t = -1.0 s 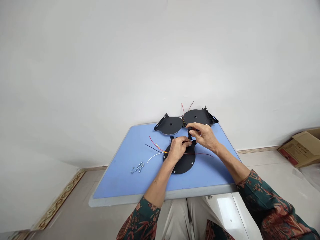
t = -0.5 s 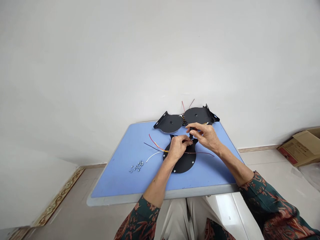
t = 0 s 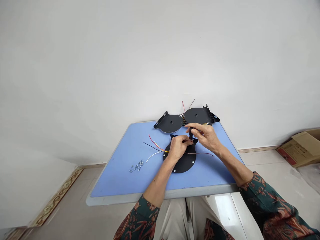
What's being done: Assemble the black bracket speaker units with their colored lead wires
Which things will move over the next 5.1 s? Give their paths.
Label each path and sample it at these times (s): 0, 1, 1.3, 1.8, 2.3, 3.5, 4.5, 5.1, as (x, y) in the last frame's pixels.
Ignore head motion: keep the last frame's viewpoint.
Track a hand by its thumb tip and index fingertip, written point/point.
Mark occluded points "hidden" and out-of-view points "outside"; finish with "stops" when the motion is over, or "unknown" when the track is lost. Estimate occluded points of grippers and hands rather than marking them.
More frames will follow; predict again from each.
left hand: (191, 142)/(192, 144) (191, 142)/(191, 144) (190, 142)/(191, 144) (190, 142)/(192, 143) (192, 142)/(193, 143) (193, 140)/(194, 140) (143, 162)/(142, 160) (141, 159)/(144, 159)
right hand: (190, 130)/(186, 129) (190, 130)/(185, 128) (189, 131)/(184, 129) (189, 130)/(185, 128) (187, 131)/(190, 129) (187, 131)/(191, 128) (198, 125)/(200, 123) (197, 126)/(199, 124)

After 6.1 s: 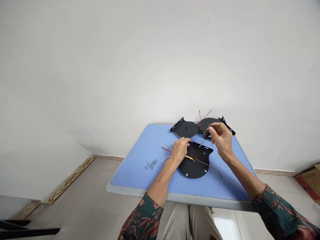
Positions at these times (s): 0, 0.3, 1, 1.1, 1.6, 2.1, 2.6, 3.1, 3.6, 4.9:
black-handled nut driver: (206, 135) (199, 135) (199, 137) (199, 137) (198, 138) stops
right hand: (209, 126)/(210, 127) (204, 130)/(204, 129) (204, 134)/(202, 132) (204, 133)/(203, 132) (202, 134)/(199, 132) (199, 135)/(196, 133) (198, 135)/(196, 133) (198, 135)/(196, 132) (198, 134)/(196, 132) (195, 136)/(194, 133)

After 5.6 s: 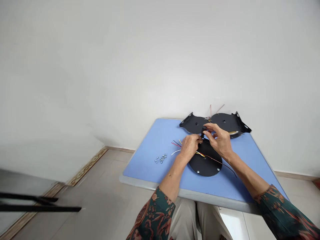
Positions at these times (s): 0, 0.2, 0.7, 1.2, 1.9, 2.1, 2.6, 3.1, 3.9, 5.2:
left hand: (200, 140)/(204, 141) (203, 141)/(204, 141) (204, 140)/(205, 137) (201, 141)/(204, 142) (198, 142)/(202, 142) (202, 143)/(203, 142) (202, 143)/(204, 142) (201, 141)/(203, 142) (201, 141)/(204, 142) (208, 176)/(206, 161)
right hand: (205, 131)/(204, 126) (205, 131)/(208, 126) (205, 131)/(208, 128) (206, 132)/(204, 129) (204, 129)/(209, 131) (205, 130)/(207, 130) (204, 131)/(205, 131) (205, 131)/(205, 128) (204, 132)/(204, 131) (200, 131)/(202, 131)

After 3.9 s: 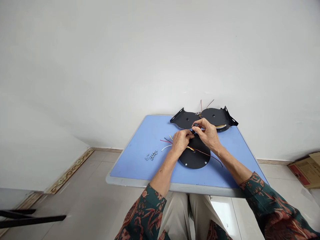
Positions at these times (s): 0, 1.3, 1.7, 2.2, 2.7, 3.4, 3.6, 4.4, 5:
black-handled nut driver: (194, 130) (192, 128) (190, 130) (190, 129) (191, 130) (195, 127) (196, 127) (231, 123) (216, 141)
left hand: (191, 135)/(194, 137) (198, 168)/(196, 154) (198, 168)/(196, 154) (197, 168)/(195, 154) (196, 168)/(196, 155) (197, 169)/(195, 158) (199, 170)/(195, 156) (198, 169)/(196, 154) (184, 159)/(180, 149)
right hand: (193, 127)/(193, 126) (190, 125)/(192, 126) (188, 124)/(191, 123) (187, 124)/(190, 125) (189, 126)/(183, 124) unknown

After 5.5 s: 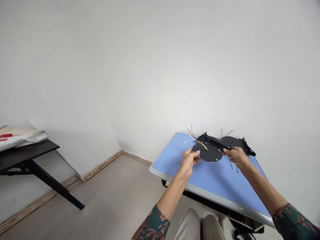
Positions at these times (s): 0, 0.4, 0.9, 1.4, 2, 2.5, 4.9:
black bracket speaker unit with colored wires: (208, 150) (178, 132) (181, 135) (181, 137) stops
black-handled nut driver: (233, 149) (214, 141) (228, 161) (226, 162) (225, 162) (225, 162) (227, 151)
left hand: (199, 151)/(199, 148) (172, 134)/(172, 133) (177, 135)/(176, 135) (178, 138)/(177, 138) (177, 140)/(174, 140) (178, 137)/(178, 137) (201, 142)/(199, 138)
right hand: (221, 150)/(228, 151) (205, 140)/(206, 141) (224, 150)/(225, 153) (222, 152)/(222, 155) (221, 152)/(222, 155) (221, 153)/(222, 154) (219, 147)/(221, 146)

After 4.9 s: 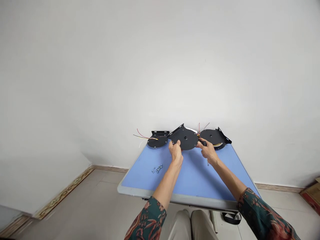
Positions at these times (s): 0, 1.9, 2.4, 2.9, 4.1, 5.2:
black-handled nut driver: (206, 146) (212, 154) stops
black round bracket plate: (185, 138) (194, 168) (194, 169) (197, 168) (178, 159) (184, 152)
left hand: (179, 141)/(177, 137) (184, 165)/(183, 161) (186, 164)/(183, 160) (180, 161)/(179, 159) (173, 158)/(171, 156) (181, 146)/(178, 148)
right hand: (198, 143)/(200, 141) (206, 157)/(205, 161) (204, 156)/(205, 157) (205, 154)/(211, 154) (208, 162)/(210, 162) (207, 164)/(203, 164)

